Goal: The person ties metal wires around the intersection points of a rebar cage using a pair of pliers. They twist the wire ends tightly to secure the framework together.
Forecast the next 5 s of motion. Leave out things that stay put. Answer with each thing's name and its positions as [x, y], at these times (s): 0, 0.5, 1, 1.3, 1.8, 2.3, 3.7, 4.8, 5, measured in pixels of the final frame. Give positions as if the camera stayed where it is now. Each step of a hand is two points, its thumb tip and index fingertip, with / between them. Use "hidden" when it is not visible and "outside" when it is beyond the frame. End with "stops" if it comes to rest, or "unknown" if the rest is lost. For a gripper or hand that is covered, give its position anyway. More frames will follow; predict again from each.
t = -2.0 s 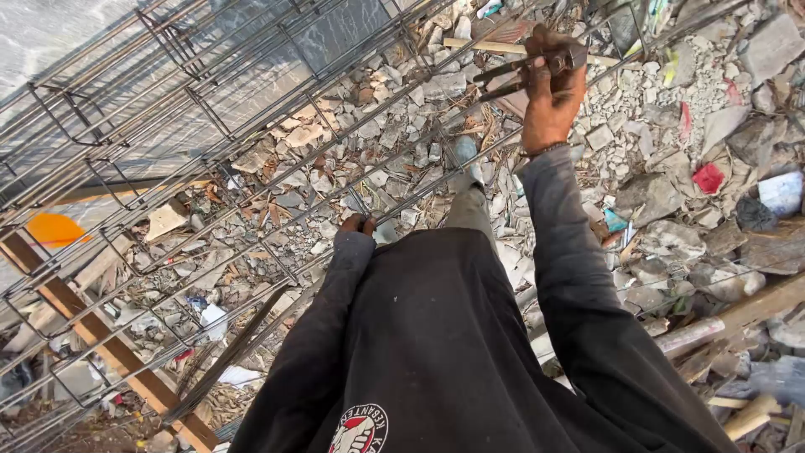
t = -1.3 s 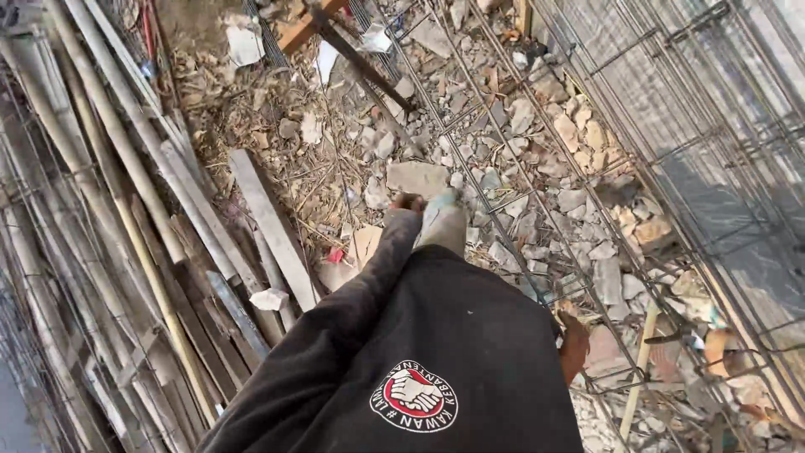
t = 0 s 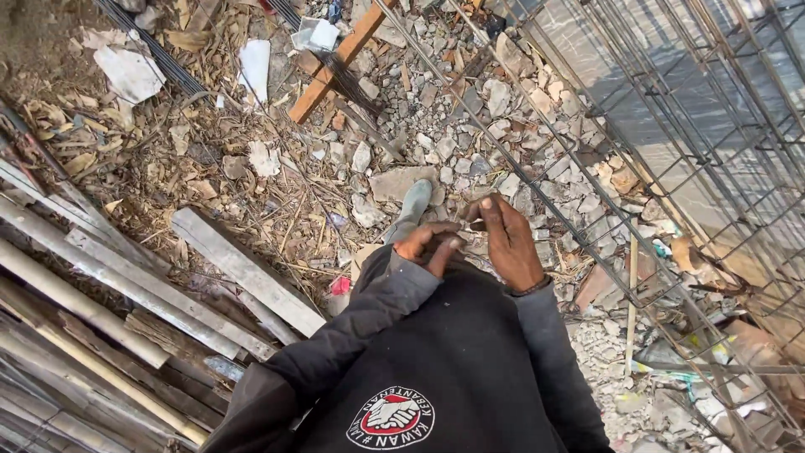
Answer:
thin piece of tie wire: [463, 232] [615, 106] [755, 228] outside [750, 212] [708, 125] [667, 255] [630, 290] [631, 293]
left hand: [457, 240]/[457, 225] [597, 125]/[605, 134] outside outside outside [753, 68]/[752, 88] [701, 227]/[704, 219] [657, 260]/[652, 246] [667, 270]/[660, 254]
right hand: [483, 201]/[468, 215] [491, 302]/[505, 285] [546, 346]/[570, 336] [549, 343]/[571, 332] [573, 344]/[570, 326] [597, 366]/[590, 362] [604, 354]/[602, 339] [589, 338]/[625, 321] [584, 333]/[618, 319]

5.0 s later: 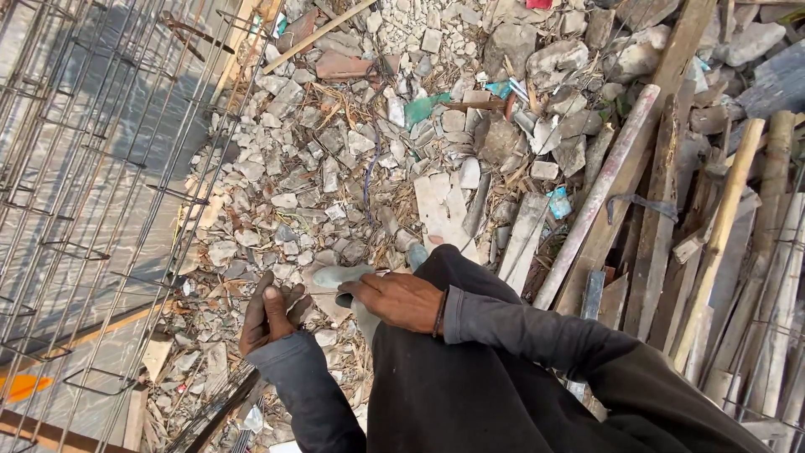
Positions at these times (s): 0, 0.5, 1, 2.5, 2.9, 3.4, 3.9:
thin piece of tie wire: [311, 292] [347, 287] [226, 338] outside outside outside [122, 444]
left hand: [269, 292]/[264, 277] [326, 276]/[325, 266] [212, 316]/[215, 307] outside outside outside outside
right hand: [372, 303]/[344, 284] [376, 292]/[369, 283] [389, 324]/[374, 314] [411, 345]/[386, 355] [374, 328]/[374, 346] [375, 347]/[372, 342] [354, 330]/[348, 331]

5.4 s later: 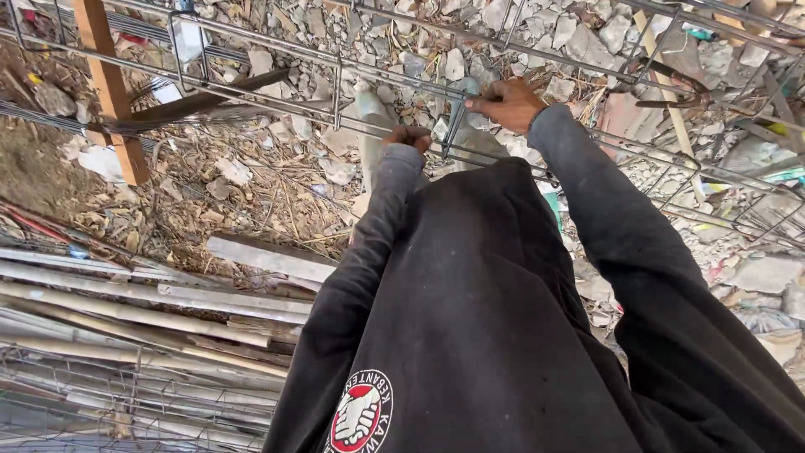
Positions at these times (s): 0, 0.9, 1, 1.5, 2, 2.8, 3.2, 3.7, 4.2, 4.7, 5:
thin piece of tie wire: [428, 136] [468, 117] [469, 118] [470, 112] [464, 116] [468, 116] [475, 116] [477, 110] [498, 105] hidden hidden
left hand: [428, 142]/[427, 135] [462, 125]/[456, 118] [463, 126]/[459, 123] [468, 122]/[465, 121] [465, 121]/[465, 120] [469, 122]/[463, 125] [472, 120]/[465, 123] [466, 130]/[469, 122] [505, 65]/[505, 60] [577, 55]/[576, 50] [596, 31]/[608, 16]
right hand: [466, 106]/[486, 109] [476, 98]/[486, 91] [478, 95]/[490, 90] [476, 93]/[482, 90] [467, 117]/[472, 118] [477, 127]/[473, 106] [488, 125]/[489, 110] [493, 117]/[491, 98] [506, 129]/[493, 121] [509, 128]/[499, 103] [520, 123]/[505, 107]

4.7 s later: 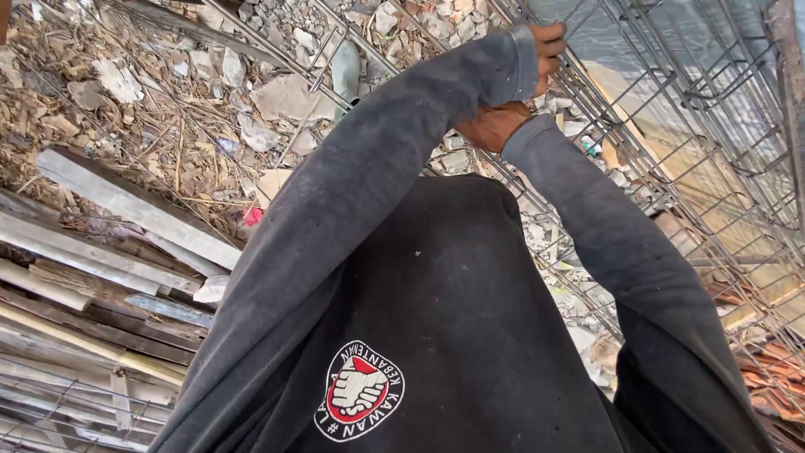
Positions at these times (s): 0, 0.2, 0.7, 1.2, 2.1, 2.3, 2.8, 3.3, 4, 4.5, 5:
metal pliers: hidden hidden hidden hidden [623, 144] [691, 171] [568, 119] [498, 119] [506, 112] [504, 114] [524, 101]
left hand: [517, 79]/[518, 74] [542, 63]/[556, 54] [388, 114]/[379, 90] [422, 140]/[419, 122] [465, 56]/[451, 61] [463, 48]/[447, 54] [424, 30]/[422, 37] [439, 114]/[434, 101] [447, 120]/[444, 112] [450, 122]/[448, 114] [454, 118]/[450, 111]
right hand: [450, 122]/[445, 96] [461, 121]/[450, 102] [474, 129]/[459, 121] [482, 86]/[472, 105] [632, 146]/[644, 152] [704, 176]/[715, 181] [566, 124]/[551, 105] [528, 133]/[517, 124] [534, 136]/[508, 112] [512, 135]/[517, 115] [507, 103]/[541, 111]

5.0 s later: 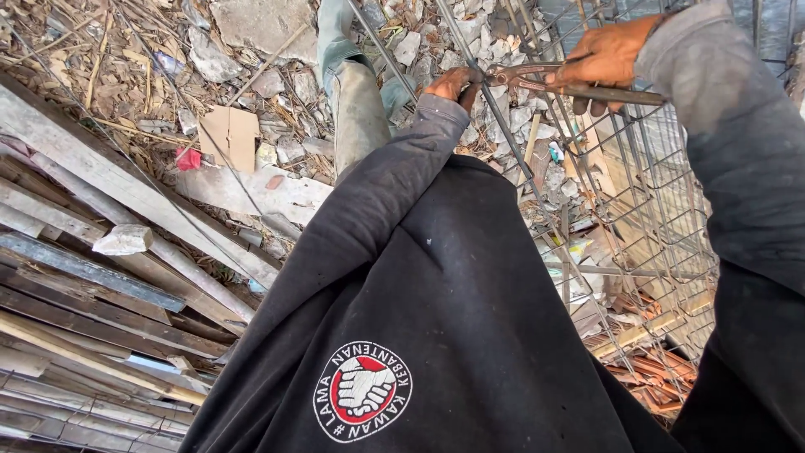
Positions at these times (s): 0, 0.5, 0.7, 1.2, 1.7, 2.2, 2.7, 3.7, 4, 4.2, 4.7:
metal pliers: [553, 81] [531, 110] [528, 105] [527, 109] [543, 114] [541, 112] [529, 111] [633, 77] [701, 162] [629, 216] [594, 166]
thin piece of tie wire: [484, 77] [472, 80] [467, 79] hidden hidden hidden hidden hidden hidden hidden hidden
left hand: [478, 85]/[478, 76] [466, 82]/[465, 72] [499, 105]/[481, 110] [507, 54]/[532, 74] [507, 68]/[533, 87] [499, 52]/[526, 72] [505, 57]/[528, 75] [672, 58]/[655, 59] [630, 178]/[679, 142] [582, 188]/[627, 185] outside
right hand: [549, 79]/[577, 94] [528, 134]/[544, 130] [534, 137]/[543, 96] [532, 140]/[558, 88] [559, 118]/[572, 119] [564, 137]/[571, 90] [556, 131]/[562, 95] [622, 162]/[590, 154] [563, 172]/[599, 157] [580, 198]/[596, 170] [575, 168]/[576, 155]

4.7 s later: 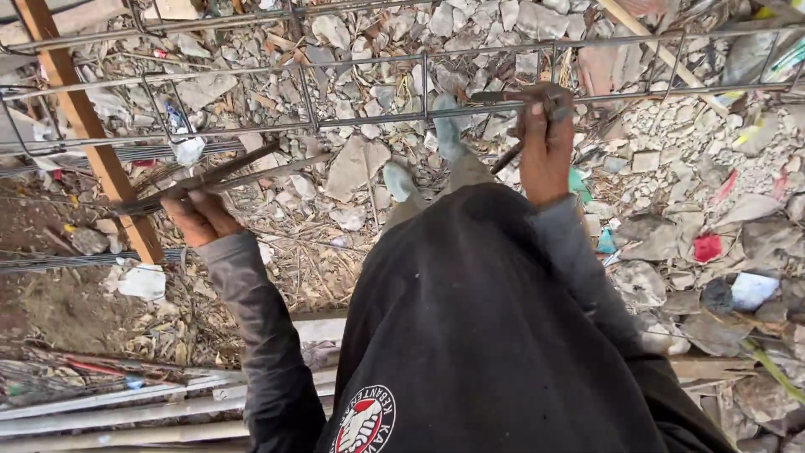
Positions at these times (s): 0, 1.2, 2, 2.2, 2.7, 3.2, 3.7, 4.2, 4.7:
metal pliers: [522, 111] hidden [460, 138] stops
thin piece of tie wire: hidden [587, 148] [581, 190] [558, 190] [528, 167] [536, 144] [533, 149] [539, 146] [523, 146]
left hand: [185, 187]/[198, 184] [564, 138]/[566, 127] [541, 123]/[532, 105] [531, 122]/[524, 107] [554, 130]/[539, 114] [536, 144]/[527, 136] [521, 146]/[514, 141] [522, 142]/[518, 138] [516, 134]/[509, 140]
right hand: [536, 111]/[530, 100] [618, 163]/[604, 160] [581, 193]/[580, 190] [555, 196]/[556, 187] [530, 171]/[530, 166] [541, 148]/[533, 148] [550, 157]/[552, 152] [560, 153]/[566, 143] [548, 155]/[543, 151]

